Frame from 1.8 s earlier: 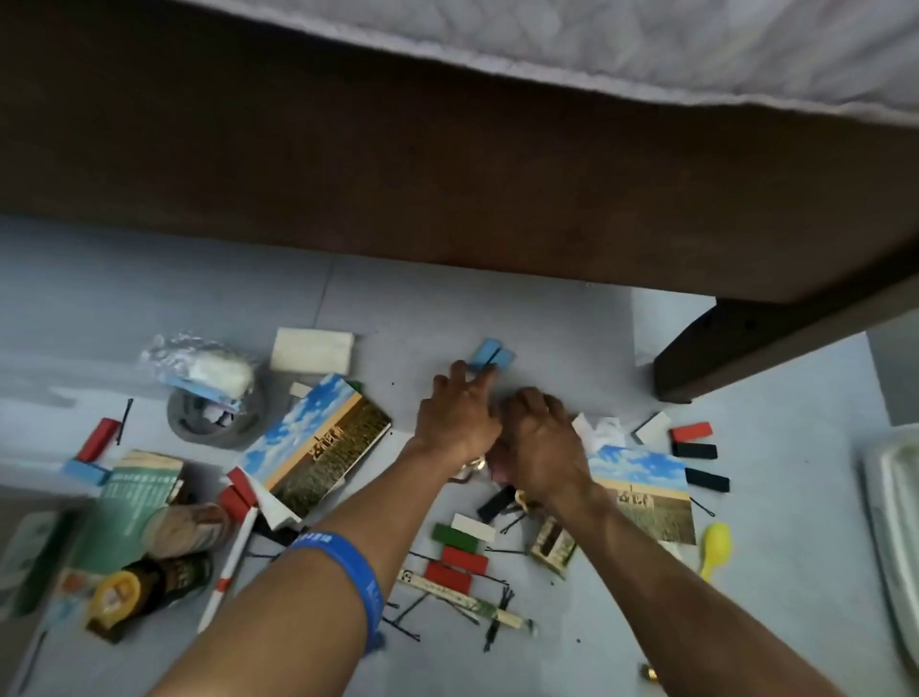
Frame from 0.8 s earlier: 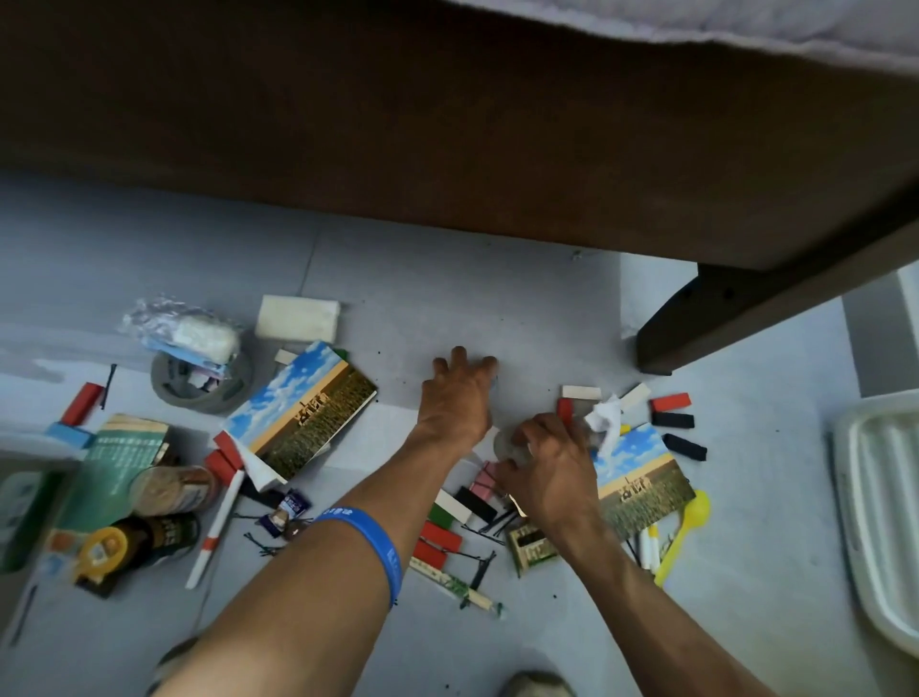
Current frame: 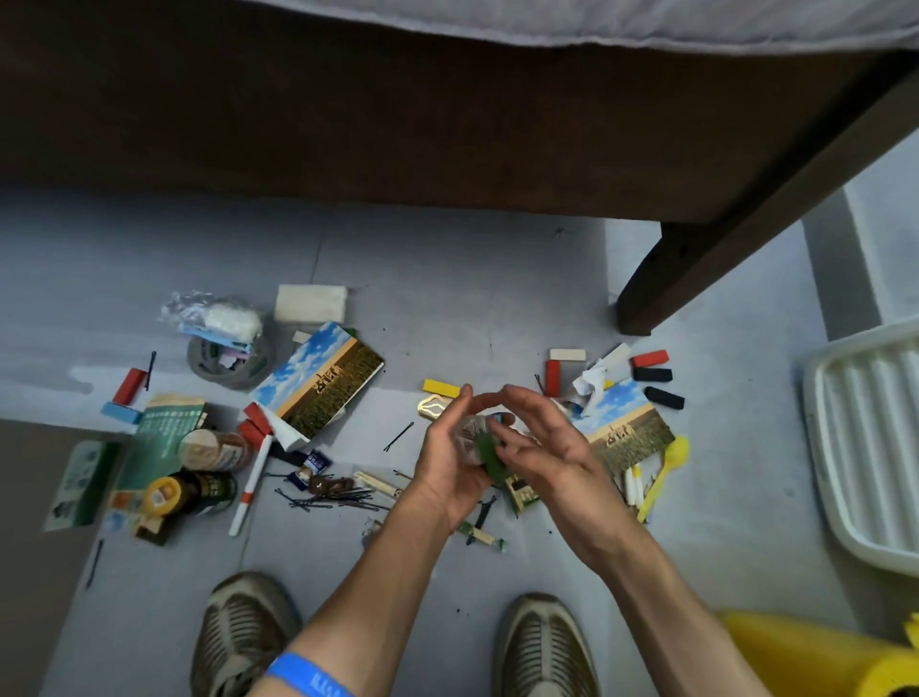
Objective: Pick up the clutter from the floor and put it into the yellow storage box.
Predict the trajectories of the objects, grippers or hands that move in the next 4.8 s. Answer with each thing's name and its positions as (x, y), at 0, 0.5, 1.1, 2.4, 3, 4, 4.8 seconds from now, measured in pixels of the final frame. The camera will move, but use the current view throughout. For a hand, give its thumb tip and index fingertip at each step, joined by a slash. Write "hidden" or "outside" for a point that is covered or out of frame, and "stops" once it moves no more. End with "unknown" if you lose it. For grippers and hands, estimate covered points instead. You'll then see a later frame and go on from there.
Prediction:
small clear tape roll: (472, 435) (425, 468) (405, 474) hidden hidden hidden hidden
green block: (491, 457) (449, 478) (437, 498) hidden hidden hidden hidden
small green and cream box: (520, 493) (518, 492) (434, 463) (507, 461) (469, 488) (530, 511) (557, 490)
black block: (477, 446) (477, 446) (478, 456) (476, 479) (440, 513) (495, 529) (520, 507)
pink binder clip: (483, 433) (483, 433) (483, 433) (483, 433) (483, 433) hidden (640, 508)
white marker with black cap: hidden (578, 553) (578, 553) (578, 553) (551, 577) (716, 583) (727, 545)
left hand: (475, 392)/(506, 403) (429, 432)/(449, 441) (416, 441)/(443, 439) (498, 418)/(524, 421) (457, 452)/(480, 451) (521, 473)/(539, 473) (563, 448)/(580, 453)
right hand: (502, 449)/(497, 394) (511, 510)/(509, 469) (468, 477)/(476, 419) (558, 448)/(541, 434) (561, 576)/(552, 555) (680, 572)/(712, 585) (613, 508)/(628, 494)

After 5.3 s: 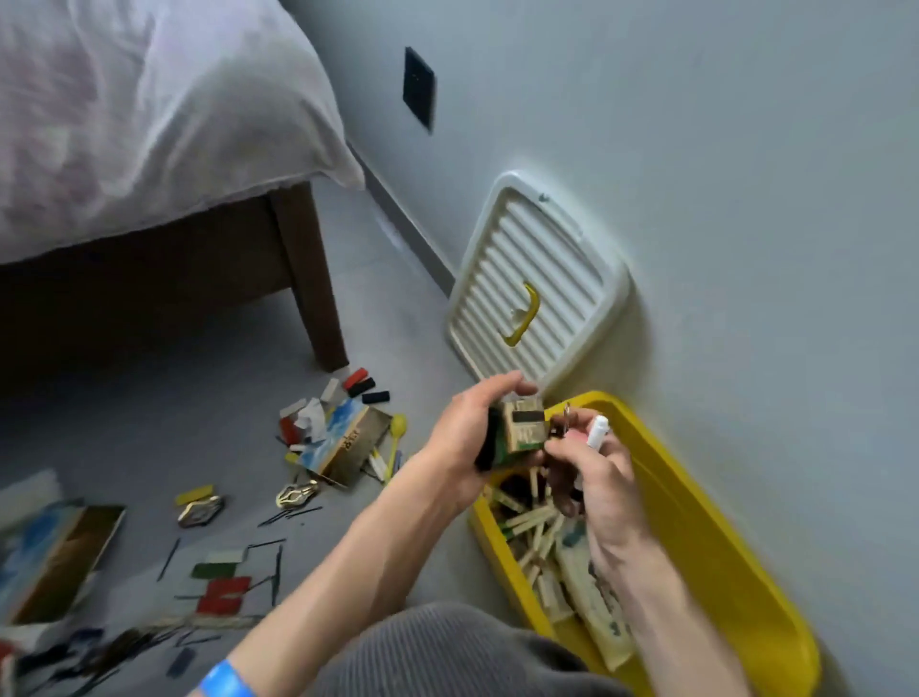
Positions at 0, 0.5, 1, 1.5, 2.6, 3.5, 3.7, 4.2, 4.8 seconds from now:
bunch of white markers: (378, 464) (378, 464) (378, 464) (378, 464) (378, 464) (378, 464) (345, 438) (331, 434) (257, 497)
left hand: (525, 378)/(539, 398) (433, 383)/(448, 381) (285, 439)/(284, 431) (315, 433)/(309, 422) (431, 424)/(434, 417) (328, 425)/(335, 418) (312, 442)/(314, 433) (300, 450)/(304, 456) (269, 472)/(275, 474)
right hand: (544, 444)/(548, 426) (519, 431)/(504, 426) (349, 426)/(368, 413) (353, 436)/(370, 418) (478, 450)/(478, 426) (360, 422)/(359, 418) (353, 435)/(367, 424) (335, 452)/(343, 457) (310, 459)/(310, 449)

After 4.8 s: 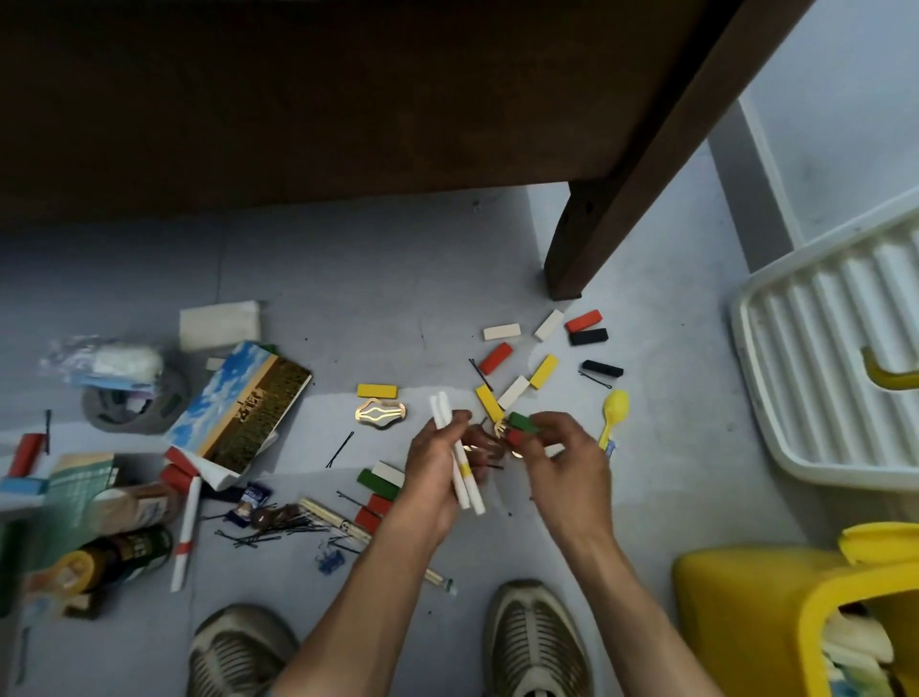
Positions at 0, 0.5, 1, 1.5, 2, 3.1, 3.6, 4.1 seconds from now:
yellow plastic spoon: (615, 408) (587, 409) (481, 418) (428, 435) (442, 425) (424, 475) (418, 416) (404, 423)
bunch of white markers: (458, 453) (468, 461) (486, 468) (454, 479) (470, 498) (436, 514) (448, 501) (438, 505)
green block: (523, 424) (523, 424) (523, 424) (515, 420) (453, 450) (435, 458) hidden hidden
red block: (515, 438) (515, 438) (515, 438) hidden hidden (444, 493) (452, 485) (442, 485)
gold metal clips: (513, 447) (513, 447) (513, 447) (513, 447) hidden (460, 456) (442, 442) (427, 447)
white block: (513, 391) (513, 391) (513, 391) (513, 391) (513, 391) (513, 391) (513, 391) (499, 404)
left hand: (470, 417)/(475, 421) (485, 426)/(490, 435) (502, 416)/(519, 428) (464, 436)/(464, 438) (466, 421)/(488, 428) (443, 420)/(461, 433) (462, 418)/(455, 423) (446, 420)/(439, 427)
right hand: (528, 428)/(530, 414) (588, 450)/(599, 458) (505, 467)/(494, 468) (520, 444)/(526, 429) (463, 450)/(463, 422) (462, 448)/(466, 452) (534, 361)/(556, 357) (522, 405)/(501, 385)

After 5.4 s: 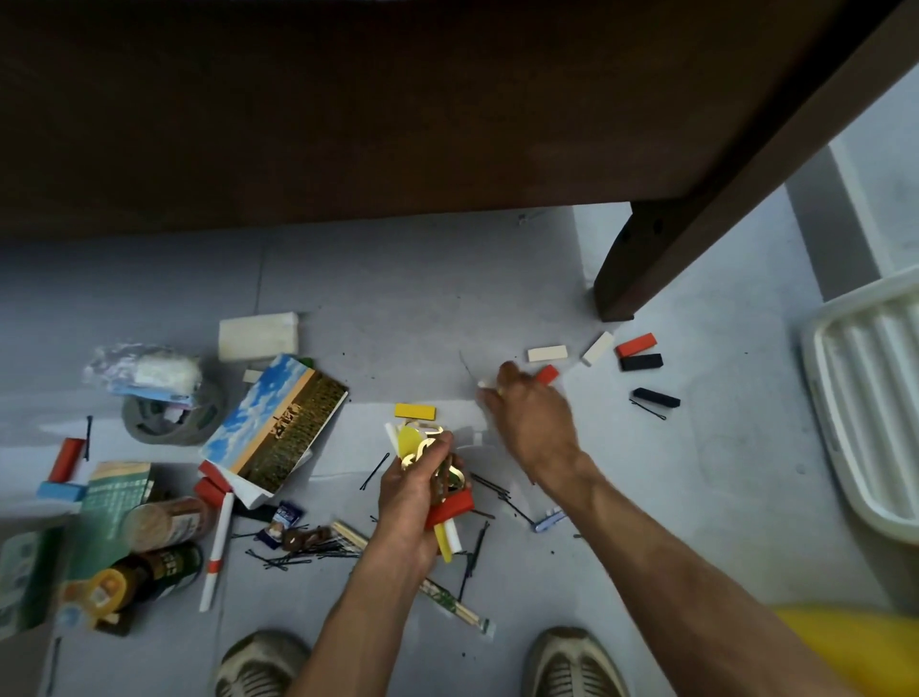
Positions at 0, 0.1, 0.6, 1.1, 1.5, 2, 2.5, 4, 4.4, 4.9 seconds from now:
yellow plastic spoon: (411, 441) (413, 438) (412, 439) (425, 437) (456, 438) (441, 440) (435, 439) (419, 437) (432, 440) (442, 442)
bunch of white markers: (451, 533) (457, 532) (449, 533) (466, 535) (499, 539) (483, 537) (473, 541) (460, 536) (475, 542) (481, 547)
red block: (451, 506) (455, 502) (450, 505) (467, 504) (502, 509) (486, 508) (476, 510) (463, 506) (477, 510) (485, 517)
gold metal clips: (439, 464) (442, 462) (438, 464) (454, 464) (488, 466) (471, 464) (463, 467) (451, 465) (464, 468) (472, 473)
yellow block: (534, 368) (534, 364) hidden hidden hidden hidden hidden hidden (592, 419) hidden
white block: (547, 352) (547, 352) (542, 342) (539, 380) (642, 408) (623, 367) (606, 349) hidden hidden hidden
white block: (597, 348) (597, 348) (597, 348) (597, 348) (597, 348) (597, 348) (597, 348) (576, 366) (654, 397) (582, 418)
red block: (636, 343) (636, 343) (636, 343) (636, 343) (636, 343) (621, 348) hidden (590, 353) hidden hidden
black block: (640, 362) (640, 362) (640, 362) (640, 362) (640, 362) hidden hidden (586, 344) (651, 378) (592, 403)
black block: (655, 397) (655, 397) (655, 397) (655, 397) (639, 397) (623, 363) (607, 332) hidden hidden hidden
left hand: (458, 438)/(450, 442) (462, 437)/(454, 441) (455, 438)/(447, 443) (471, 435)/(463, 442) (508, 442)/(499, 446) (493, 438)/(482, 446) (480, 439)/(470, 447) (466, 435)/(458, 442) (483, 443)/(475, 447) (490, 445)/(480, 450)
right hand: (482, 386)/(504, 382) (521, 359)/(542, 352) (567, 360)/(559, 336) (566, 390)/(564, 367) (662, 416)/(664, 400) (650, 362)/(644, 344) (629, 358)/(620, 326) (571, 369)/(599, 363) (631, 393)/(634, 405) (577, 417)/(598, 416)

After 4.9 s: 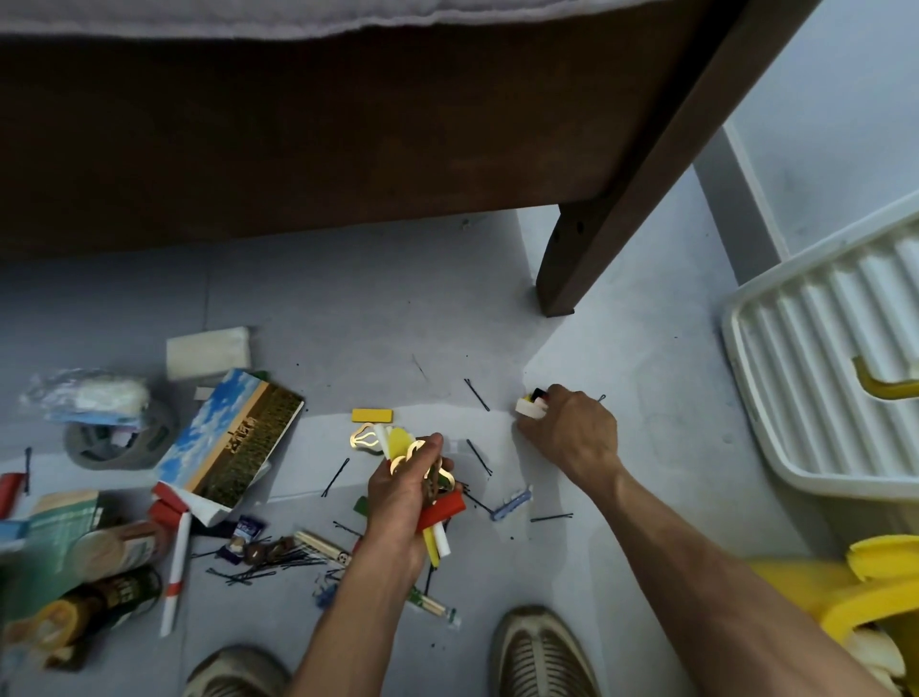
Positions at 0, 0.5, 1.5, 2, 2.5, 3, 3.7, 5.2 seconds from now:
yellow plastic spoon: (401, 443) (402, 438) outside outside outside hidden hidden hidden
bunch of white markers: (439, 537) (441, 540) outside hidden hidden hidden hidden hidden
red block: (442, 509) (442, 509) outside hidden hidden hidden hidden hidden
gold metal clips: (428, 469) (429, 467) outside hidden hidden hidden hidden hidden
white block: (530, 408) (518, 402) outside hidden hidden hidden hidden hidden
black block: (540, 394) (527, 386) outside hidden hidden hidden hidden hidden
left hand: (443, 440)/(435, 445) (445, 438)/(438, 446) outside outside (499, 520)/(504, 512) (373, 591)/(356, 582) (429, 559)/(431, 558) (442, 551)/(435, 529)
right hand: (527, 408)/(547, 406) (520, 402)/(544, 395) outside outside (577, 542)/(570, 529) (487, 556)/(476, 527) (470, 510)/(479, 514) (533, 491)/(528, 484)

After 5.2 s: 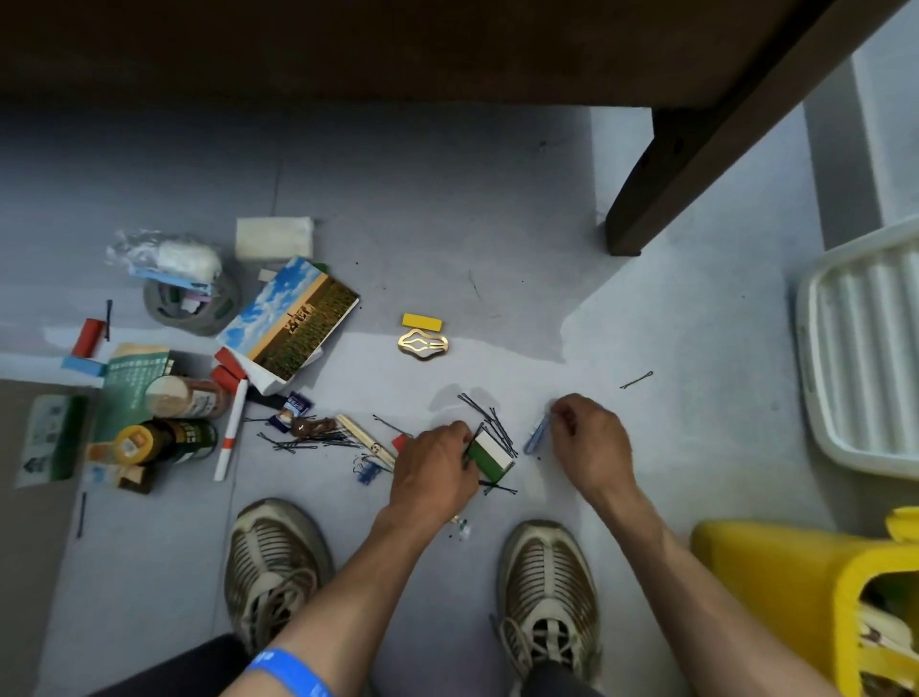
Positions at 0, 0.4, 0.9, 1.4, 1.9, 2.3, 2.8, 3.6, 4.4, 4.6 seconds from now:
pair of green and white blocks: (490, 454) (490, 454) (490, 454) (487, 460) (499, 442) (441, 452) (414, 453) (412, 458) (376, 471) (387, 471)
small pale blue packet: (537, 434) (537, 437) (531, 423) (497, 432) (458, 443) (427, 451) (429, 448) (423, 448) (385, 457) (394, 457)
bunch of black bobby pins: (488, 421) (488, 421) (488, 421) (488, 421) (488, 421) (490, 424) (493, 428) (472, 398) (464, 411) (462, 412)
left hand: (473, 455)/(468, 436) (461, 449)/(457, 455) (463, 452)/(457, 440) (437, 462)/(440, 445) (428, 424)/(444, 424) (436, 419)/(458, 412) (407, 412)/(431, 420) (415, 430)/(422, 419) (348, 432)/(381, 431) (357, 431)/(390, 432)
right hand: (568, 418)/(564, 411) (539, 451)/(538, 443) (518, 430)/(530, 428) (496, 444)/(511, 436) (481, 443)/(502, 437) (454, 416)/(432, 403) (513, 456)/(519, 457) (482, 416)/(489, 423) (494, 444)/(492, 446) (501, 452)/(491, 447)

